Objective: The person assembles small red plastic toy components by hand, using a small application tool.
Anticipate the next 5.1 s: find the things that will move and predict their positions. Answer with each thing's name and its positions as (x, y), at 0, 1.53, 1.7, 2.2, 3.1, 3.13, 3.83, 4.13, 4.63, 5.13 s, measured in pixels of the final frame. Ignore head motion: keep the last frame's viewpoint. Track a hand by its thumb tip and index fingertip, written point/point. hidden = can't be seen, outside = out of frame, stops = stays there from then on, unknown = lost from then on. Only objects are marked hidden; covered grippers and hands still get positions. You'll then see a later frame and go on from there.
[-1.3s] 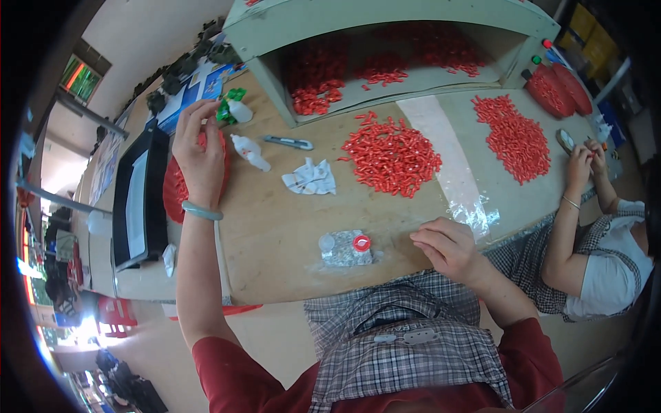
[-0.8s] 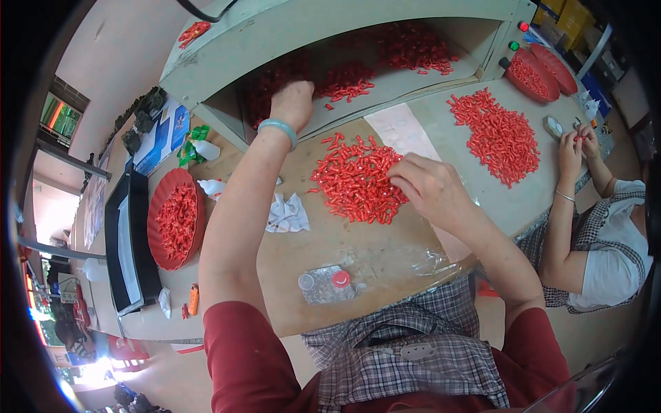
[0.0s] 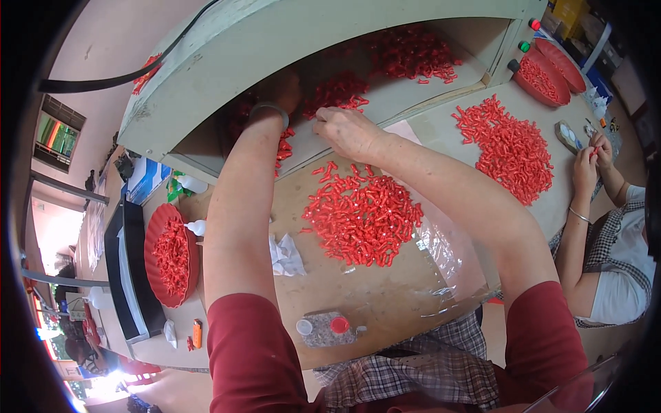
small red plastic toy limb: hidden (376, 370) (366, 379) (372, 370) (374, 358) (374, 356) (364, 329) (353, 319) hidden hidden
left hand: (291, 83)/(292, 76) (367, 369)/(370, 370) (362, 374)/(357, 375) (360, 368)/(363, 365) (353, 378)/(354, 356) (351, 380)/(353, 356) (337, 375)/(339, 348) (347, 377)/(347, 352) (339, 367)/(348, 348) (340, 367)/(349, 347)
right hand: (331, 135)/(326, 132) (387, 362)/(378, 367) (379, 374)/(369, 378) (382, 372)/(376, 372) (383, 357)/(378, 353) (383, 356)/(378, 351) (373, 327)/(367, 325) (364, 317)/(358, 316) (371, 324)/(355, 324) (375, 323)/(352, 325)

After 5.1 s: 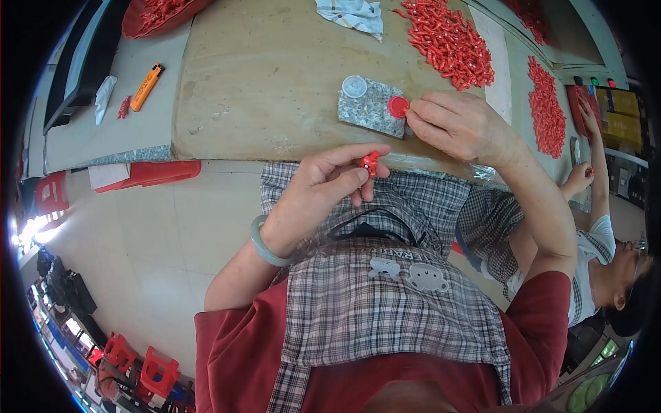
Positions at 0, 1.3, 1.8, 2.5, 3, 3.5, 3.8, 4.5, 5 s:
red plastic toy body: (370, 163) (392, 165) (394, 167) (394, 182) (392, 184) (393, 184) (393, 184) (391, 181) (391, 191)
small red plastic toy limb: hidden (413, 169) (413, 173) (411, 192) (406, 193) (407, 194) (407, 194) (407, 191) hidden
left hand: (365, 170)/(385, 149) (389, 175)/(395, 150) (393, 176)/(396, 155) (392, 191)/(398, 172) (389, 189)/(398, 174) (389, 189)/(398, 175) (389, 190)/(397, 175) (388, 187)/(395, 171) (384, 190)/(401, 177)
right hand: (433, 132)/(416, 117) (428, 172)/(423, 169) (423, 176)/(421, 172) (409, 195)/(420, 187) (405, 196)/(414, 187) unknown

